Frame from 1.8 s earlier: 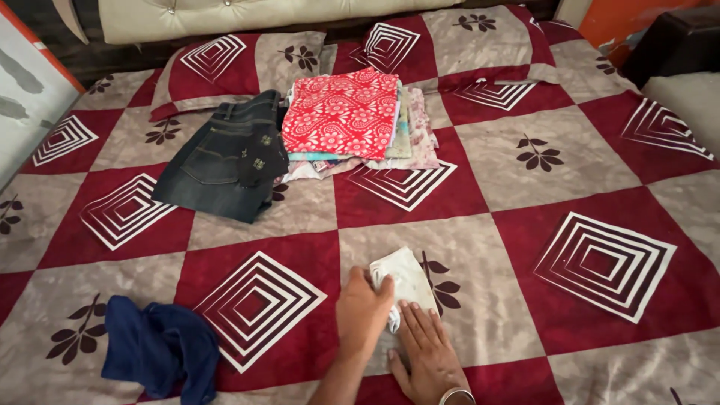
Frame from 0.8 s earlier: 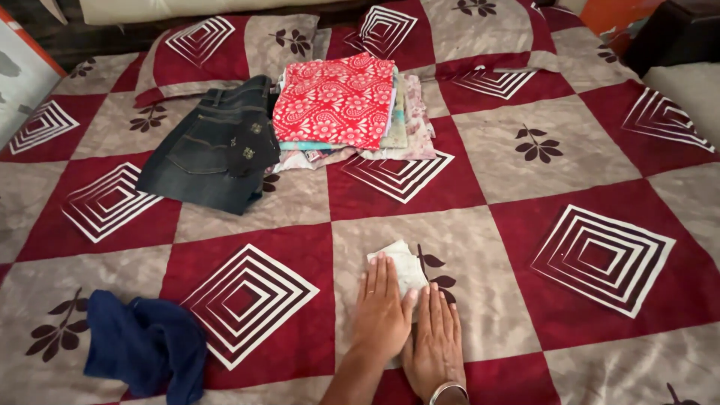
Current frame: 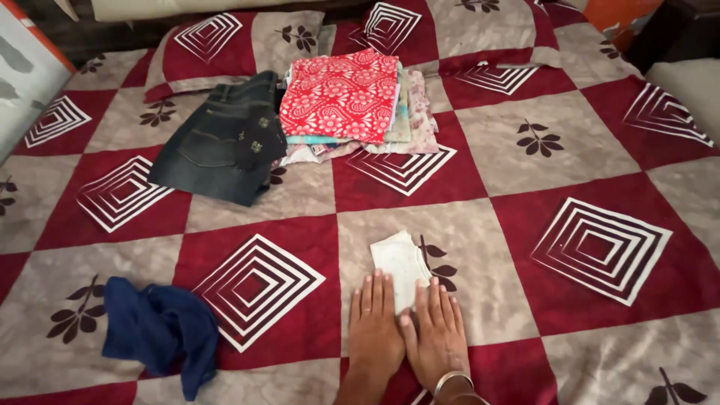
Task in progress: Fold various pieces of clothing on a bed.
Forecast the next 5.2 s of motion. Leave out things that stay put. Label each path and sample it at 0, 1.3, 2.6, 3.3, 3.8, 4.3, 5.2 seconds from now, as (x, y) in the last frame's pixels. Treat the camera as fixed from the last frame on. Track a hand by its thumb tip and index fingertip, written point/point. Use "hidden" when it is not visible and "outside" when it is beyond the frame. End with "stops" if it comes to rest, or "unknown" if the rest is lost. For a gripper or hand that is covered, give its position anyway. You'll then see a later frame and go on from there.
small white cloth: (401, 266) (398, 264) (400, 260) (397, 270) (319, 186) (242, 122) (242, 122)
navy blue shorts: (161, 328) (161, 328) (161, 328) (161, 328) (161, 328) (161, 328) (327, 267)
left hand: (406, 308)/(384, 274) (390, 251)/(375, 248) (409, 283)/(401, 251) (400, 259)/(380, 257) (312, 177)/(298, 161) (230, 286)/(218, 278) (249, 287)/(253, 272)

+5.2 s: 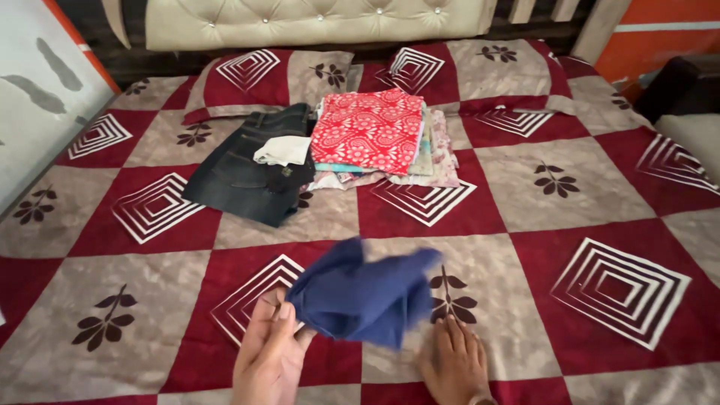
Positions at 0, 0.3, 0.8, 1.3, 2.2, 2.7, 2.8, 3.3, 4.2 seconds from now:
navy blue shorts: (362, 292) (428, 369) (414, 326) (411, 315) (406, 317) (436, 319) (440, 315) (445, 316) (440, 334)
left hand: (285, 307)/(288, 292) (391, 384)/(377, 363) (372, 327)/(372, 320) (398, 368)/(399, 329) (408, 363)/(404, 351) outside/(444, 397) outside/(444, 385) (432, 398)/(446, 369) (413, 387)/(413, 352)
right hand: (427, 353)/(441, 318) (465, 331)/(441, 339) (460, 303)/(458, 306) (417, 348)/(417, 335) (427, 354)/(421, 334) (462, 323)/(446, 305) (474, 316)/(461, 300) (465, 309)/(454, 292) (459, 334)/(450, 315)

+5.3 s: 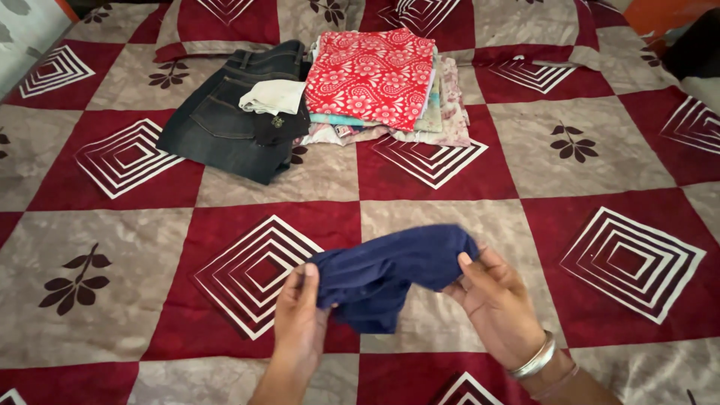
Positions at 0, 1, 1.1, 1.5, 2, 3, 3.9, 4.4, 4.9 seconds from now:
navy blue shorts: (388, 270) (397, 285) (406, 292) (395, 293) (427, 284) (467, 302) (417, 240) (404, 286) (419, 261)
left hand: (303, 269)/(317, 269) (418, 319)/(370, 268) (418, 319)/(381, 293) (382, 315)/(384, 280) (423, 339)/(423, 318) (466, 386)/(455, 383) (323, 268)/(321, 238) (346, 307)/(333, 295) (339, 294)/(314, 251)
right hand: (464, 259)/(447, 243) (415, 299)/(416, 292) (430, 288)/(421, 284) (411, 316)/(408, 311) (438, 301)/(433, 280) (475, 283)/(456, 266) (518, 240)/(518, 201) (480, 314)/(479, 288) (516, 270)/(513, 252)

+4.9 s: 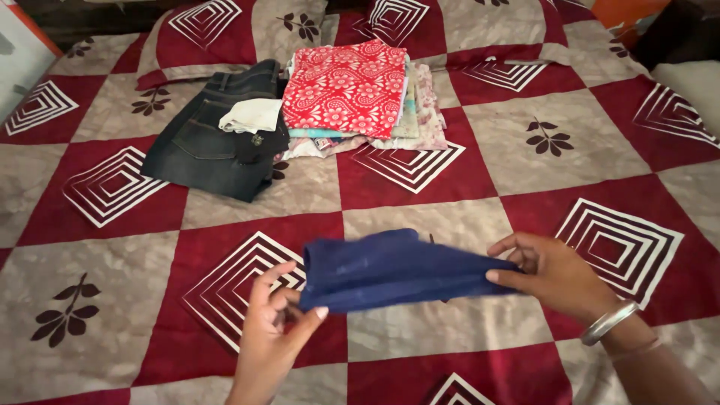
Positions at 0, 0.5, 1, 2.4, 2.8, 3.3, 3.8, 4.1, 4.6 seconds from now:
navy blue shorts: (394, 272) (405, 269) (411, 174) (394, 282) (390, 282) (390, 281) (391, 274) (388, 277) (391, 266)
left hand: (316, 312)/(290, 270) (313, 283)/(309, 259) (311, 207)/(304, 191) (328, 320)/(319, 323) (332, 314)/(314, 311) (336, 311)/(316, 284) (334, 306)/(324, 264) (344, 325)/(323, 264) (343, 315)/(326, 263)
right hand: (489, 274)/(485, 256) (503, 247)/(499, 236) (534, 214)/(532, 194) (483, 320)/(499, 317) (468, 310)/(493, 313) (464, 279)/(467, 290) (481, 256)/(476, 253) (475, 274)/(477, 274) (488, 243)/(484, 249)

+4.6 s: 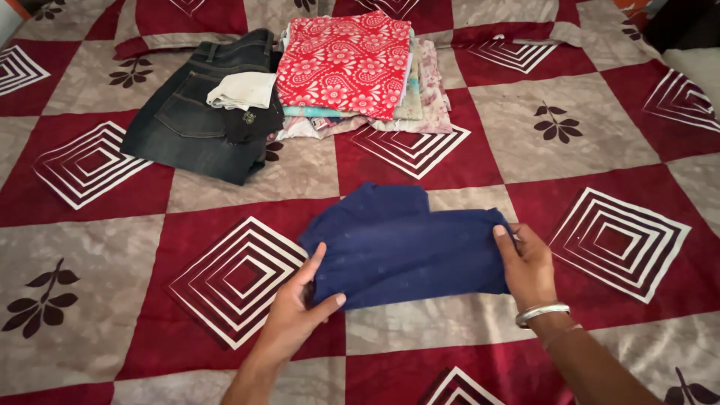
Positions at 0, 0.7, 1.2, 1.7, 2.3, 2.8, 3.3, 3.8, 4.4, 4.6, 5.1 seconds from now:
navy blue shorts: (397, 251) (398, 266) (395, 263) (391, 265) (393, 263) (394, 268) (394, 268) (394, 268) (394, 268) (394, 268) (395, 260)
left hand: (344, 301)/(326, 246) (352, 311)/(342, 265) (351, 325)/(342, 271) (355, 337)/(358, 311) (331, 327)/(338, 323) (357, 316)/(358, 287) (370, 340)/(351, 277) (370, 341)/(343, 264) (357, 313)/(331, 260) (346, 290)/(312, 251) (349, 295)/(331, 259)
right hand: (497, 228)/(491, 235) (483, 263)/(498, 265) (487, 263)/(502, 265) (445, 330)/(444, 299) (482, 322)/(465, 312) (442, 301)/(444, 290) (369, 313)/(386, 264) (424, 284)/(465, 242) (452, 273)/(481, 237) (455, 268)/(492, 237) (410, 194)/(420, 178)

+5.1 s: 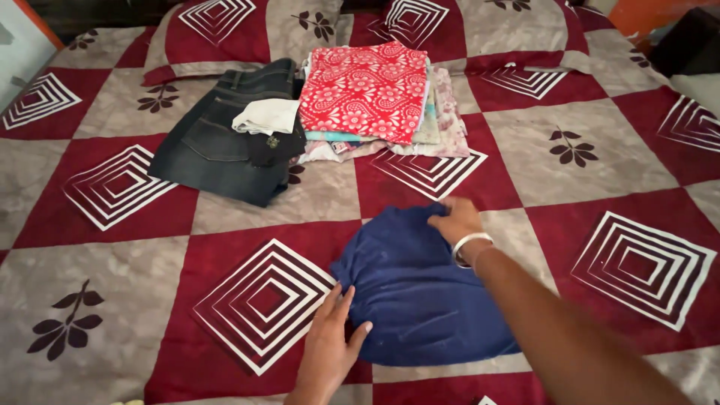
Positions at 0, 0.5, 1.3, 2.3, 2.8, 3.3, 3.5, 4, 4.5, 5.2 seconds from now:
navy blue shorts: (416, 290) (414, 300) (424, 294) (437, 306) (462, 322) (447, 282) (460, 221) (400, 287) (403, 289) (400, 259)
left hand: (368, 324)/(349, 287) (368, 326)/(351, 290) (353, 304)/(332, 283) (371, 310)/(350, 274) (381, 309)/(380, 290) (326, 271)/(326, 256) (311, 213)/(311, 199) (324, 344)/(332, 317) (335, 325)/(328, 307) (318, 312)/(325, 288)
right hand: (426, 221)/(436, 205) (418, 263)/(431, 251) (443, 220)/(435, 214) (482, 248)/(474, 210) (521, 265)/(496, 238) (534, 200)/(532, 189) (576, 124)/(576, 110) (489, 331)/(482, 318) (493, 325)/(505, 319) (500, 289)/(490, 274)

